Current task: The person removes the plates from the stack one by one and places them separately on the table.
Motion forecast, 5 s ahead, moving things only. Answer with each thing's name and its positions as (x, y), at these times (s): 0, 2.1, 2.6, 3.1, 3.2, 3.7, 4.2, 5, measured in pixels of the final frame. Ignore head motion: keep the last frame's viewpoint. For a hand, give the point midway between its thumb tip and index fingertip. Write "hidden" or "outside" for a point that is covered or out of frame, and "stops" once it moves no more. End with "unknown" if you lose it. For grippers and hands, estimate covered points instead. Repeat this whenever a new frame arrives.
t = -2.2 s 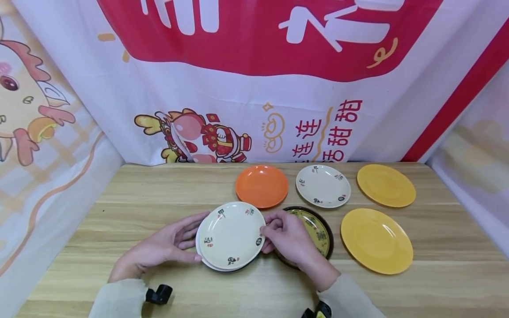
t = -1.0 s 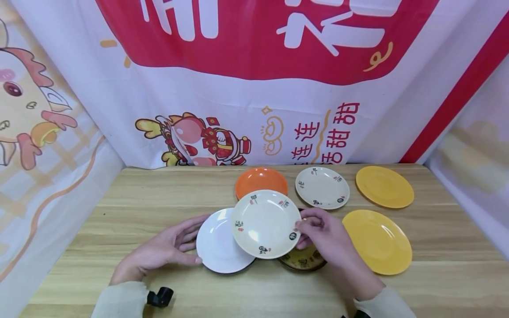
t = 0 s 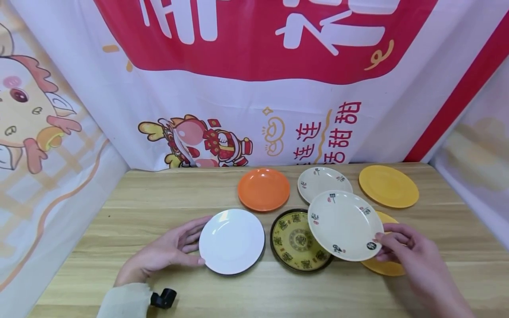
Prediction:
cream plate with floral print: (345, 225) hidden hidden (454, 240) stops

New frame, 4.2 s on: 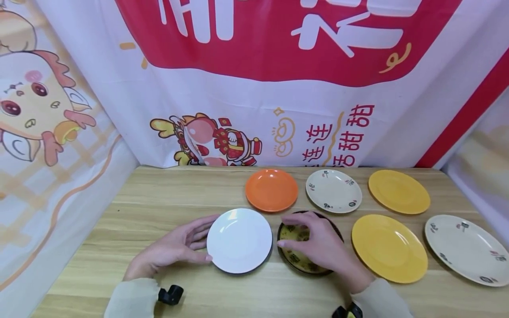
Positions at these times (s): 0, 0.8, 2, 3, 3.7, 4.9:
plain white plate: (239, 240) (239, 240) (232, 236) (209, 205) (207, 192) (210, 192)
left hand: (214, 236) (212, 225) (205, 220) (181, 202) (182, 193) (185, 196)
right hand: (276, 229) (259, 238) stops

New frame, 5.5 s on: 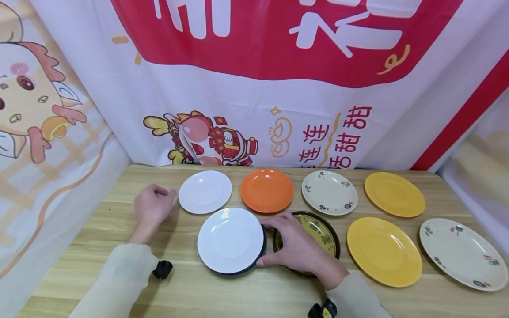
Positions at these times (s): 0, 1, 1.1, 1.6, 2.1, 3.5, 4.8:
plain white plate: (231, 240) (231, 240) (231, 240) (231, 240) (230, 240) (224, 240) (192, 233)
left hand: (169, 193) (196, 223) (198, 225) (200, 228) (202, 233) (195, 226) (160, 227)

